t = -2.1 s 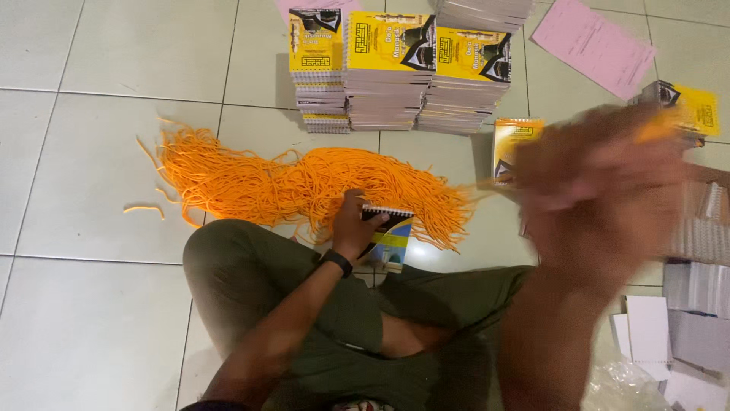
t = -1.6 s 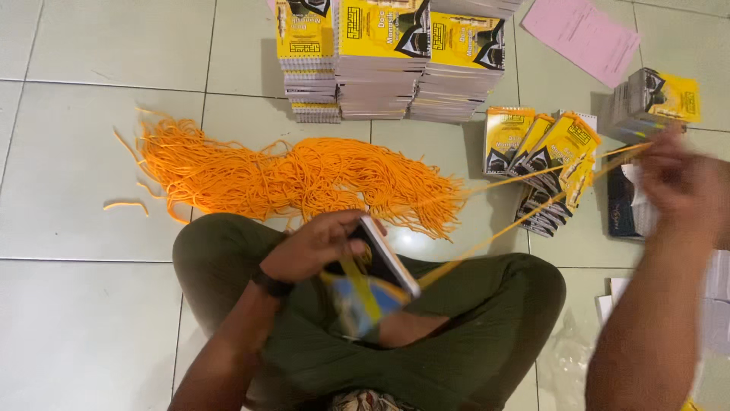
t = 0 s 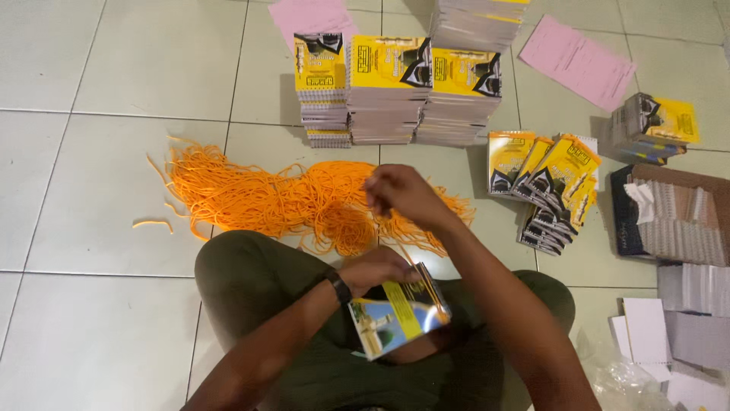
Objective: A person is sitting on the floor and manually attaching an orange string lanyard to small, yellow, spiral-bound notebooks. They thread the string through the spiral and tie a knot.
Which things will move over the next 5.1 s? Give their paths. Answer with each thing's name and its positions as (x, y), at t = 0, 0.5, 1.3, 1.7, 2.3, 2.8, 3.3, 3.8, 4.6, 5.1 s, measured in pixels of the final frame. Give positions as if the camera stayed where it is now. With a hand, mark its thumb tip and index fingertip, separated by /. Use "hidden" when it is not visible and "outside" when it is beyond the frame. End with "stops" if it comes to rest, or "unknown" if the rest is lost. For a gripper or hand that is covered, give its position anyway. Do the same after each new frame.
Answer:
yellow spiral notebook: (398, 311) (389, 240) (402, 271) (401, 296) (398, 310) (395, 304) (390, 310) (396, 300) (411, 292) (535, 203)
orange string lanyard: (420, 274) (406, 207) (409, 241) (403, 261) (400, 272) (396, 264) (390, 265) (404, 263) (407, 248) (552, 174)
left hand: (415, 274)/(405, 284) (379, 204)/(382, 202) (384, 246)/(396, 239) (392, 266)/(397, 256) (398, 273)/(397, 276) (391, 267)/(391, 269) (386, 269)/(387, 271) (396, 272)/(408, 259) (386, 258)/(391, 242) (388, 223)/(383, 211)
right hand: (376, 181)/(373, 191) (454, 217)/(446, 218) (410, 245)/(411, 239) (406, 263)/(410, 262) (410, 274)/(408, 269) (404, 272)/(404, 263) (402, 281)/(399, 269) (415, 278)/(414, 261) (429, 269)/(434, 250) (554, 214)/(552, 212)

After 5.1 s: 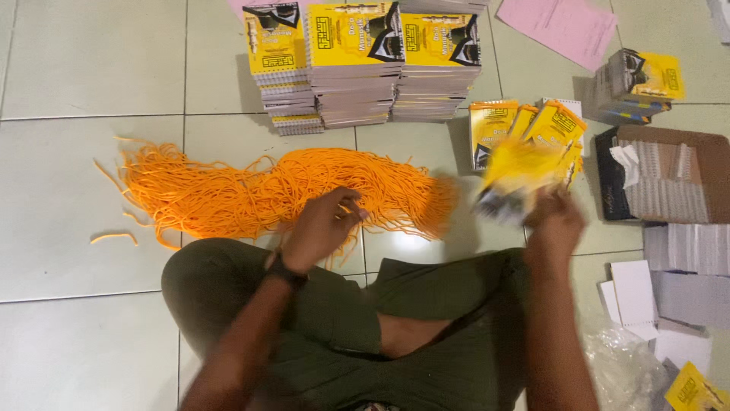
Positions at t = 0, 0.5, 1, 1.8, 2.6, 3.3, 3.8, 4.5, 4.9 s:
yellow spiral notebook: (519, 180) (564, 133) stops
orange string lanyard: (536, 150) (586, 109) stops
yellow spiral notebook: (355, 34) (355, 34) (355, 34) (355, 34) (355, 34) (353, 33) (259, 70) (372, 238) (369, 238)
orange string lanyard: hidden hidden (352, 243) hidden (470, 266) (459, 250) (474, 245) (487, 237) (489, 236)
left hand: (366, 217)/(360, 203) (334, 238)/(332, 236) (349, 215)/(351, 222) (400, 261)/(418, 264) (374, 289)/(385, 276) (327, 38)/(303, 42) (208, 78)/(224, 72) (375, 197)/(372, 193) (365, 195)/(373, 205)
right hand: (539, 191)/(537, 188) (485, 183)/(492, 175) (416, 222)/(417, 197) (383, 259)/(384, 244) (489, 274)/(487, 216) (409, 232)/(406, 224) (429, 219)/(425, 220) (445, 218)/(442, 217) (445, 224)/(442, 223)

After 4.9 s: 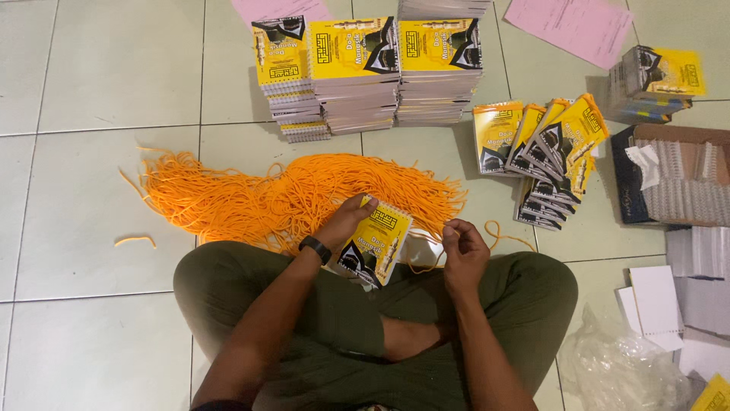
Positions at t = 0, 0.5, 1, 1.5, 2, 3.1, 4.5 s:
orange string lanyard: (493, 240) (493, 240) (492, 241) (491, 240) (493, 240) (491, 239) (416, 213)
left hand: (370, 200)/(378, 209) (371, 203)/(377, 211) (386, 214)/(391, 220) (384, 209)/(388, 222) (383, 214)/(377, 228) (391, 209)/(400, 200) (350, 182)/(353, 182)
right hand: (448, 228)/(446, 227) (441, 228)/(440, 226) (431, 229)/(424, 221) (432, 235)/(429, 217) (408, 238)/(427, 209) (409, 238)/(416, 210) (457, 210)/(458, 209)

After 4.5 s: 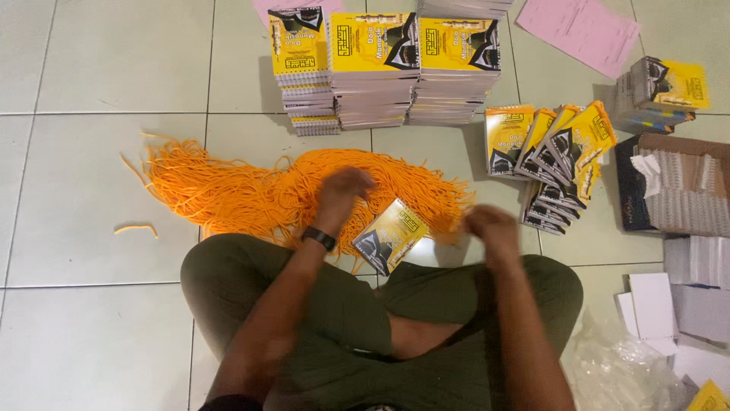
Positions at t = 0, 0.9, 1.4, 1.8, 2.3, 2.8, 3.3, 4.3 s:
orange string lanyard: (428, 211) (406, 216) (406, 214) (408, 216) (412, 223) (420, 222) stops
left hand: (363, 177)/(366, 177) (400, 201)/(404, 206) (394, 190)/(397, 197) (398, 193)/(401, 197) (412, 226)/(415, 230) (410, 219)/(412, 220) (409, 224)/(413, 226) (415, 216)/(421, 200)
right hand: (468, 209)/(468, 208) (409, 229)/(409, 232) (415, 237)/(421, 245) (418, 238)/(425, 246) (418, 230)/(415, 213) (427, 218)/(428, 214) (419, 225)/(417, 226) (425, 219)/(424, 220)

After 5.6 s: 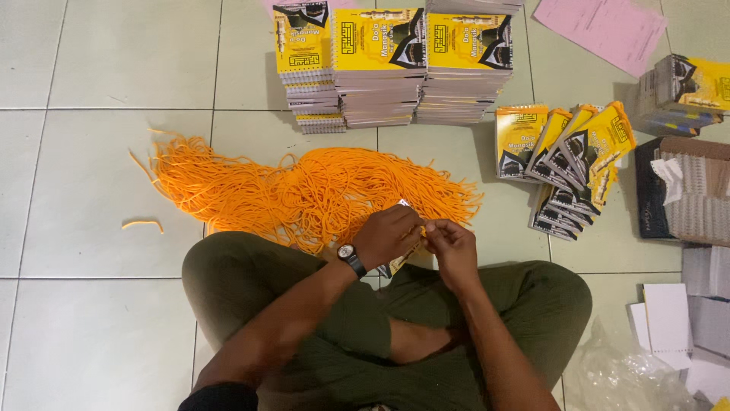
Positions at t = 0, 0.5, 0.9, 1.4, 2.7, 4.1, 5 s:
left hand: (420, 226)/(421, 223) (416, 222)/(420, 213) (421, 227)/(421, 220) (422, 233)/(414, 224) (417, 227)/(407, 221) (414, 244)/(417, 230) (411, 234)/(419, 225)
right hand: (428, 225)/(424, 229) (425, 223)/(419, 224) (430, 222)/(426, 224) (422, 231)/(419, 233) (418, 224)/(417, 219) (419, 236)/(413, 233) (426, 228)/(421, 245)

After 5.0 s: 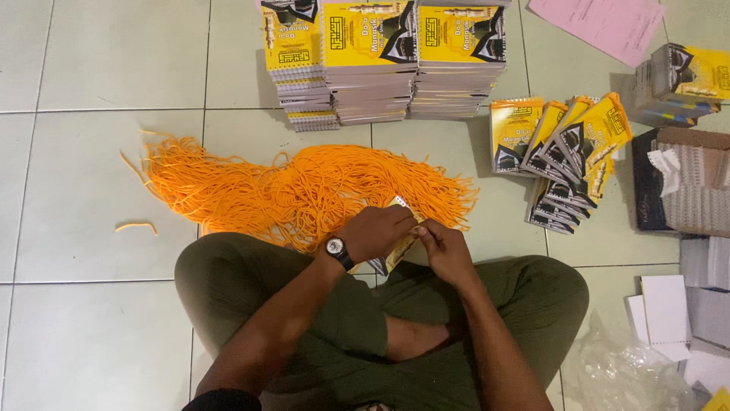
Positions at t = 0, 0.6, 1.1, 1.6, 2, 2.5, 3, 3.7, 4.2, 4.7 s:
yellow spiral notebook: (391, 239) (391, 239) (398, 238) (396, 279) outside outside (397, 357) outside (402, 358) (410, 351)
orange string lanyard: (415, 228) (427, 222) (507, 215) (594, 194) (478, 279) (426, 221) (406, 172) (410, 306) (424, 330) (432, 306)
left hand: (406, 231)/(414, 222) (419, 246)/(414, 231) (402, 232)/(396, 205) (391, 248)/(409, 243) outside (449, 404)/(447, 405) (402, 302)/(399, 308) (438, 372)/(433, 388) (408, 294)/(387, 316) (394, 283)/(412, 279)
right hand: (420, 225)/(416, 242) (434, 218)/(437, 246) (602, 213)/(599, 214) outside (478, 147)/(491, 165) (398, 12)/(420, 39) (497, 30)/(449, 29) (384, 238)/(391, 241) (409, 289)/(400, 287) (436, 314)/(448, 303)

